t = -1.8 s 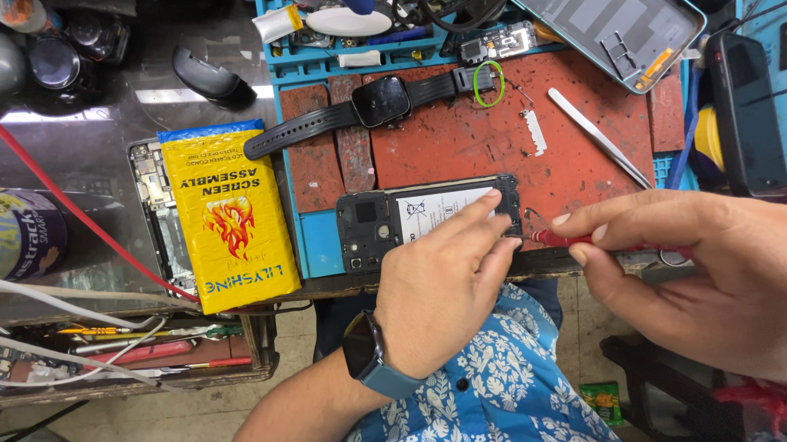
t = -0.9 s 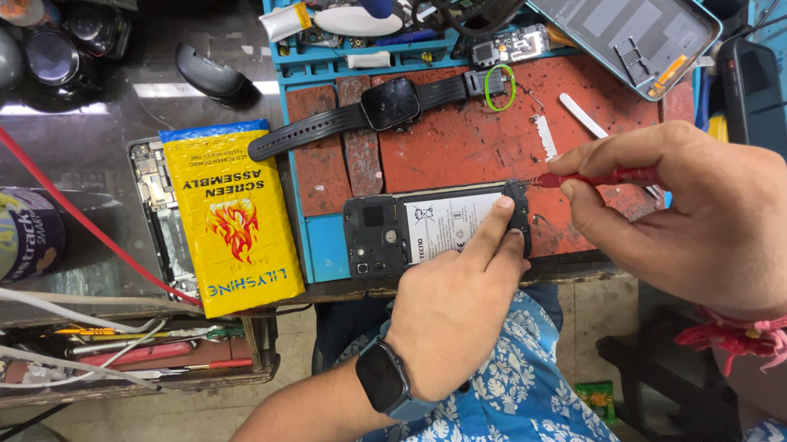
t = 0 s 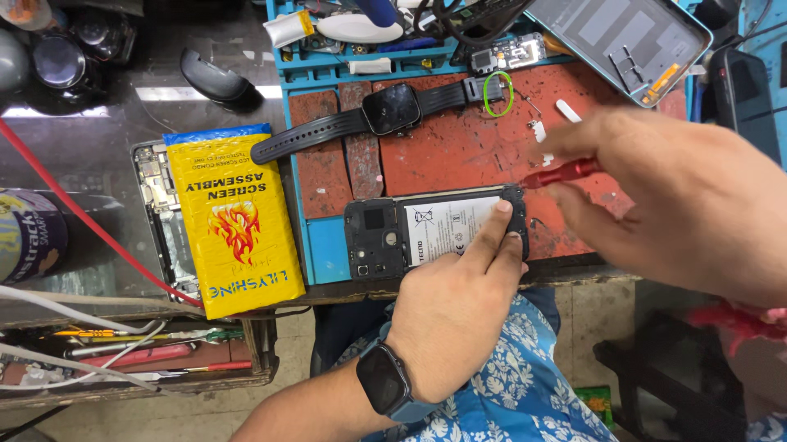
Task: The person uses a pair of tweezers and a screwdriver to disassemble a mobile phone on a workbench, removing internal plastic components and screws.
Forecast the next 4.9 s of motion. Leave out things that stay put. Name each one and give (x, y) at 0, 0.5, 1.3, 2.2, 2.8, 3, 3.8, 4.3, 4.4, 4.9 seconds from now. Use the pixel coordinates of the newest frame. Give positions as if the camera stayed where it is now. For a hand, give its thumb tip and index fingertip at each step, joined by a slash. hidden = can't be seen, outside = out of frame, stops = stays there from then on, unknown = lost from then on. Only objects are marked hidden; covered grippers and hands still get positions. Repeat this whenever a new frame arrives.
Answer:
red precision screwdriver: (571, 171) (578, 179) (578, 179) (633, 155) (650, 141) (639, 144) (651, 114) (650, 92) (593, 120) (579, 120)
black phone with exposed white battery: (437, 231) (437, 231) (437, 231) (437, 231) (433, 227) (444, 228) (482, 230) (489, 223) stops
left hand: (510, 278)/(510, 243) (513, 277)/(511, 244) (509, 275)/(509, 241) (474, 300)/(473, 276) (382, 285)/(346, 242) (395, 282)/(360, 240) (421, 254)/(402, 216) (412, 254)/(398, 218) (411, 253)/(398, 219) (403, 241)/(397, 218)
right hand: (550, 191)/(554, 153) (541, 202)/(560, 156) (545, 201)/(561, 168) (604, 167)/(658, 103) (618, 145)/(684, 91) (610, 149)/(667, 96) (626, 127)/(692, 80) (627, 101)/(637, 65) (575, 130)/(580, 97) (548, 128)/(556, 125)

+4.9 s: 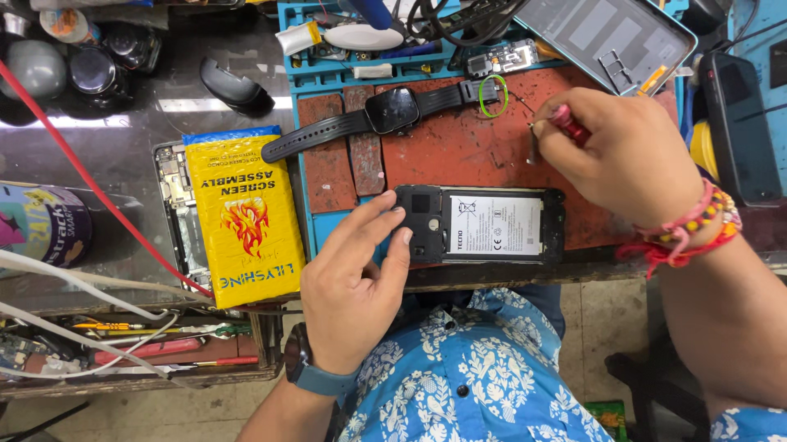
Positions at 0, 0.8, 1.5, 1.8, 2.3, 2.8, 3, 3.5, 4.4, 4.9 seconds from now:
red precision screwdriver: (569, 124) (572, 219) (573, 245) (588, 253) (593, 245) (577, 282) (573, 292) (608, 233) (675, 266) (637, 297)
half razor blade: (535, 142) hidden hidden hidden hidden hidden hidden hidden (589, 176) (589, 176)
tiny screw: hidden hidden hidden (534, 261) (528, 251) (521, 266) (520, 273) (515, 285) (486, 287) (489, 298)
left hand: (404, 235)/(399, 212) (519, 246)/(528, 225) (517, 254)/(518, 238) (520, 268)/(523, 256) (519, 265)/(519, 248) (513, 273)/(507, 264) (512, 278)/(507, 270) (506, 302)/(499, 289) (480, 300)/(474, 296) (482, 307)/(478, 302)
right hand: (541, 131)/(548, 130) (545, 240)/(534, 236) (536, 268)/(531, 246) (547, 274)/(539, 264) (544, 268)/(537, 250) (539, 285)/(533, 260) (545, 290)/(529, 267) (561, 239)/(562, 225) (742, 255)/(656, 247) (661, 312)/(620, 287)

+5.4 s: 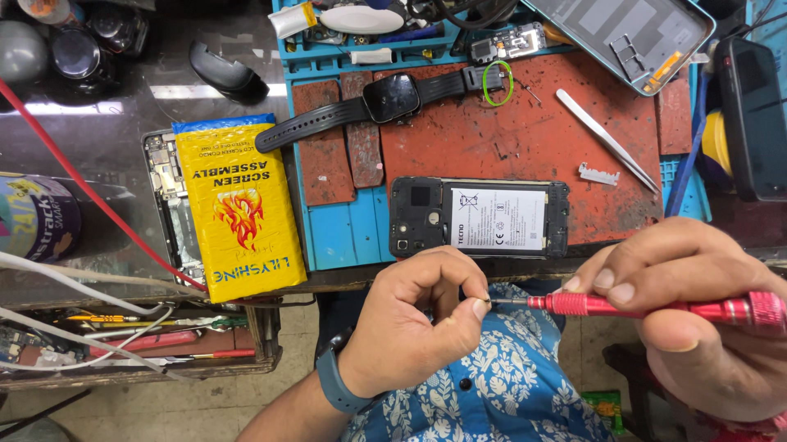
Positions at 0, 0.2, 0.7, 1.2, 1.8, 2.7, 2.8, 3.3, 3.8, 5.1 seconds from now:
red precision screwdriver: (646, 307) (645, 302) (590, 241) (535, 207) (513, 224) (492, 231) (471, 245) (409, 234) (411, 229) (591, 227)
black phone with exposed white battery: (480, 217) (480, 217) (474, 218) (470, 219) (469, 214) (459, 210) (456, 203) (421, 205) (414, 220) (470, 216)
tiny screw: (488, 301) (491, 296) (453, 241) (430, 211) (418, 230) hidden hidden hidden hidden hidden
left hand: (479, 313)/(476, 308) (481, 306)/(478, 298) (419, 262)/(410, 229) (419, 262)/(400, 218) (426, 267)/(386, 201) (423, 267)/(387, 201) (423, 266)/(386, 201) (423, 268)/(386, 208) (424, 268)/(387, 206) (372, 318)/(367, 309)
right hand: (676, 324)/(630, 297) (672, 318)/(627, 290) (580, 247)/(569, 228) (516, 213)/(521, 200) (488, 232)/(495, 217) (459, 248)/(464, 225) (444, 266)/(448, 228) (422, 272)/(411, 220) (427, 270)/(401, 201) (576, 240)/(582, 149)

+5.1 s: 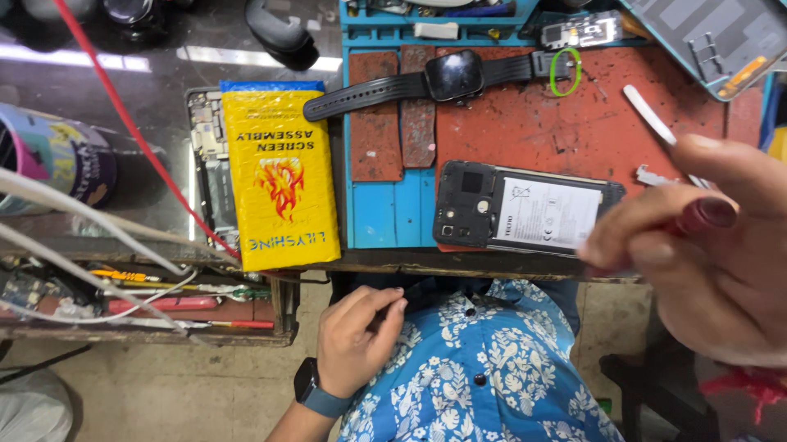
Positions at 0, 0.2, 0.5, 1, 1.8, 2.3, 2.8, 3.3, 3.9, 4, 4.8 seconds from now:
red precision screwdriver: (676, 226) (661, 246) (624, 260) (559, 298) (543, 286) (543, 278) (542, 278) (546, 292) (595, 410) (605, 391) (662, 285)
black phone with exposed white battery: (528, 211) (528, 211) (528, 211) (528, 211) (528, 211) (528, 211) (528, 211) (528, 211) (528, 211) (528, 211) (541, 202)
white charging cable: (154, 298) (154, 298) (154, 298) (154, 298) (153, 295) (153, 291) (158, 287) (149, 314) (298, 362) (316, 354) (512, 330)
left hand: (399, 303)/(395, 293) (361, 284)/(358, 282) (295, 295)/(290, 296) (157, 294)/(154, 287) outside outside outside outside outside/(561, 434) outside/(608, 429) (562, 259)/(638, 198)
right hand: (654, 238)/(682, 144) (639, 253)/(659, 176) (611, 278)/(603, 220) (546, 311)/(526, 269) (534, 303)/(511, 267) (533, 297)/(513, 261) (529, 295)/(508, 261) (534, 310)/(514, 269) (544, 419)/(545, 390) (555, 415)/(558, 391) (625, 265)/(612, 251)

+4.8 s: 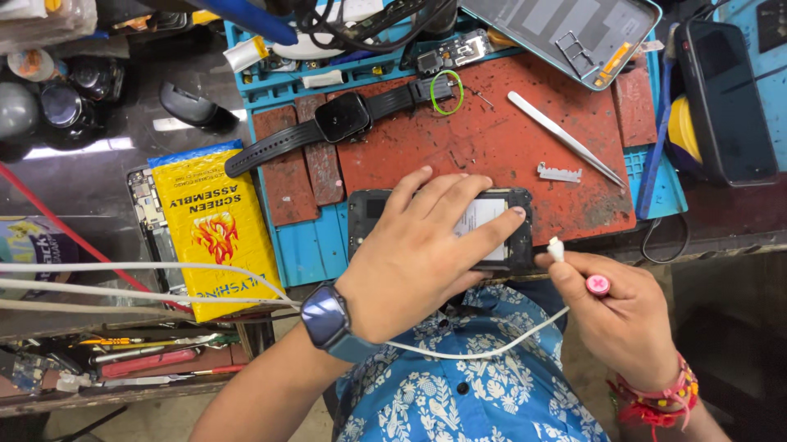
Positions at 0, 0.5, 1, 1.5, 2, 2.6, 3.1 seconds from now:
red precision screwdriver: (598, 286) (616, 298) (598, 285) (584, 271) (580, 274) (507, 325) (565, 212)
black phone with exposed white battery: (443, 230) (438, 243) (434, 245) (428, 241) (425, 242) (425, 245) (438, 198)
white charging cable: (455, 356) (458, 350) (462, 341) (459, 330) (459, 329) (405, 335) (406, 348)
left hand: (476, 281)/(519, 214) (464, 302)/(502, 225) (458, 307)/(504, 229) (453, 302)/(507, 223) (454, 290)/(499, 221) (356, 310)/(351, 242) (335, 215)/(338, 182)
right hand: (558, 270)/(546, 257) (562, 293)/(556, 277) (559, 294)/(559, 280) (548, 283)/(539, 267) (543, 279)/(544, 248) (485, 297)/(471, 278) (514, 214)/(515, 181)

